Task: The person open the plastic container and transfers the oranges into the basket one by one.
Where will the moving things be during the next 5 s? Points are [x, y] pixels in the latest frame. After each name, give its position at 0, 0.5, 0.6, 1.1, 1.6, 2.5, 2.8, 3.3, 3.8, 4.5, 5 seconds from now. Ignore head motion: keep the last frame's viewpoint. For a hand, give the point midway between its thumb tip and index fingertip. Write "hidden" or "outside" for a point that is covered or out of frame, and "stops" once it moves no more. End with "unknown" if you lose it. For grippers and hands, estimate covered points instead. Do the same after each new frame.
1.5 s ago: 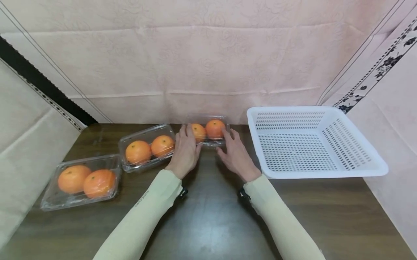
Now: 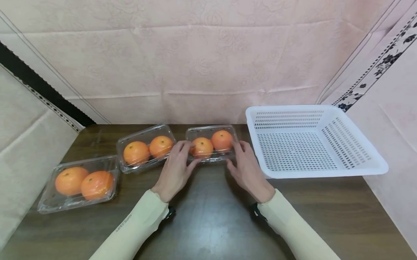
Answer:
right hand: [227, 151] [227, 151] [227, 151] [225, 149] [225, 148] [224, 148] [224, 148] [224, 147] [226, 143] [228, 141] [227, 144]

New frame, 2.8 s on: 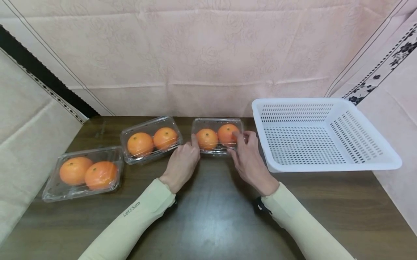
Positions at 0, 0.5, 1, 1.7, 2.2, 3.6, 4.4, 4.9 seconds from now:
right hand: [228, 142] [229, 140] [230, 137] [233, 134] [232, 137] [228, 141] [229, 138] [225, 140]

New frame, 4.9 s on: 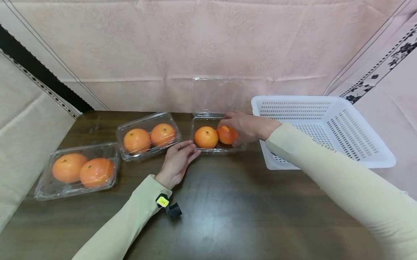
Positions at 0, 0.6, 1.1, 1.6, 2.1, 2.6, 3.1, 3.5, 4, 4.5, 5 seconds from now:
orange: [227, 134] [227, 134] [227, 134] [226, 134] [226, 135] [227, 135] [227, 135] [227, 132] [228, 130] [229, 129] [233, 127]
right hand: [224, 137] [221, 138] [221, 137] [221, 137] [221, 137] [221, 138] [222, 138] [223, 136] [225, 134] [225, 132] [230, 131]

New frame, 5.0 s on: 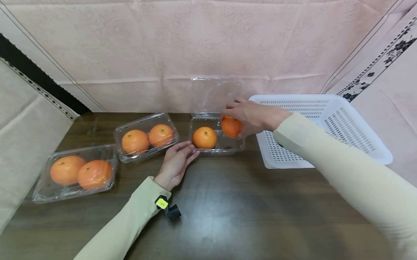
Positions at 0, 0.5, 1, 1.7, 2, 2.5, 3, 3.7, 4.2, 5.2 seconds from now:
orange: [231, 126] [234, 125] [237, 123] [241, 121] [242, 120] [246, 118] [250, 116] [259, 115] [264, 115] [271, 117]
right hand: [228, 131] [232, 129] [234, 127] [237, 124] [239, 123] [242, 121] [247, 120] [255, 119] [260, 118] [266, 120]

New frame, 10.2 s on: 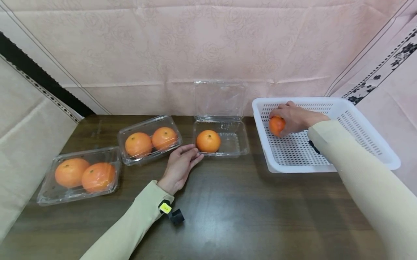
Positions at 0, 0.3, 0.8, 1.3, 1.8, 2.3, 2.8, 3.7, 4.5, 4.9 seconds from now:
right hand: [272, 129] [272, 129] [273, 130] [274, 130] [275, 128] [276, 126] [275, 123] [266, 118] [258, 117] [254, 119]

